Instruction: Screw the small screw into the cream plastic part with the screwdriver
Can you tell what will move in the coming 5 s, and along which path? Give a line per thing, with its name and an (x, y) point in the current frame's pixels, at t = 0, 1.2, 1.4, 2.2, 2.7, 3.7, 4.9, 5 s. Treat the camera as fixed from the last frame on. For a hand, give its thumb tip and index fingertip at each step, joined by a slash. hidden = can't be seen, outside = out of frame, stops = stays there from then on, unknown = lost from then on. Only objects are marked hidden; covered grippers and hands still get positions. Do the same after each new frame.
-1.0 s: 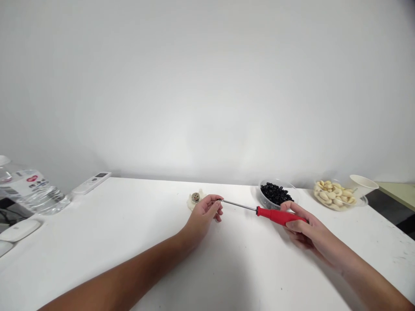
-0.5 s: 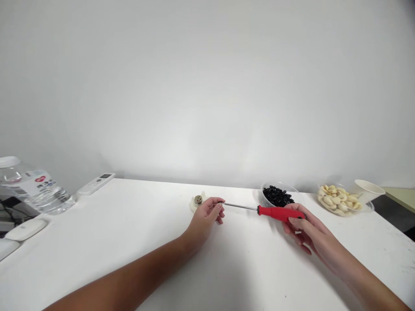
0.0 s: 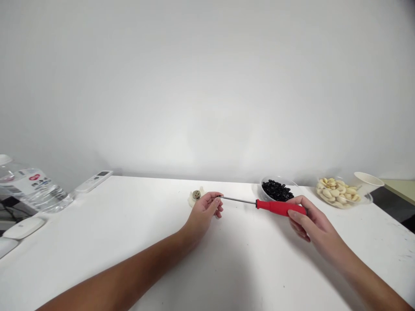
red-handled screwdriver: (265, 205) (264, 208) (266, 209) (264, 216) (273, 213) (267, 204) (271, 212) (270, 207)
left hand: (221, 200)/(223, 199) (221, 200)/(223, 199) (222, 201)/(224, 200) (220, 200)/(223, 200) (225, 209)/(228, 206) (222, 202)/(224, 200) (220, 207)/(225, 205) (217, 203)/(221, 200)
right hand: (288, 208)/(288, 217) (286, 210)/(287, 214) (288, 207)/(298, 229) (277, 217)/(280, 217) (288, 202)/(304, 230) (290, 209)/(286, 204) (292, 199)/(310, 230) (294, 198)/(308, 229)

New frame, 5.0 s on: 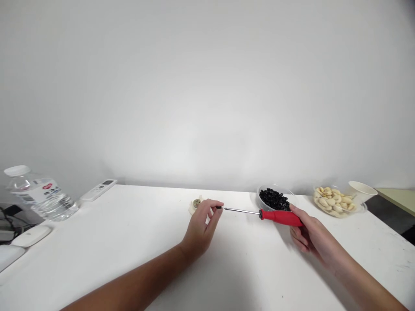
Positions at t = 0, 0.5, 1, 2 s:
red-handled screwdriver: (268, 215) (255, 216) (249, 214) (249, 214)
cream plastic part with metal center: (196, 206) (197, 208) (215, 237) (222, 237)
small black screw piece: (219, 207) (198, 192) (227, 233) (240, 232)
left hand: (218, 211)/(221, 208) (198, 193)/(200, 193) (225, 236)/(228, 236) (223, 249)/(226, 225)
right hand: (289, 206)/(304, 236) (276, 217)/(282, 234) (255, 247)/(253, 233) (243, 235)/(238, 235)

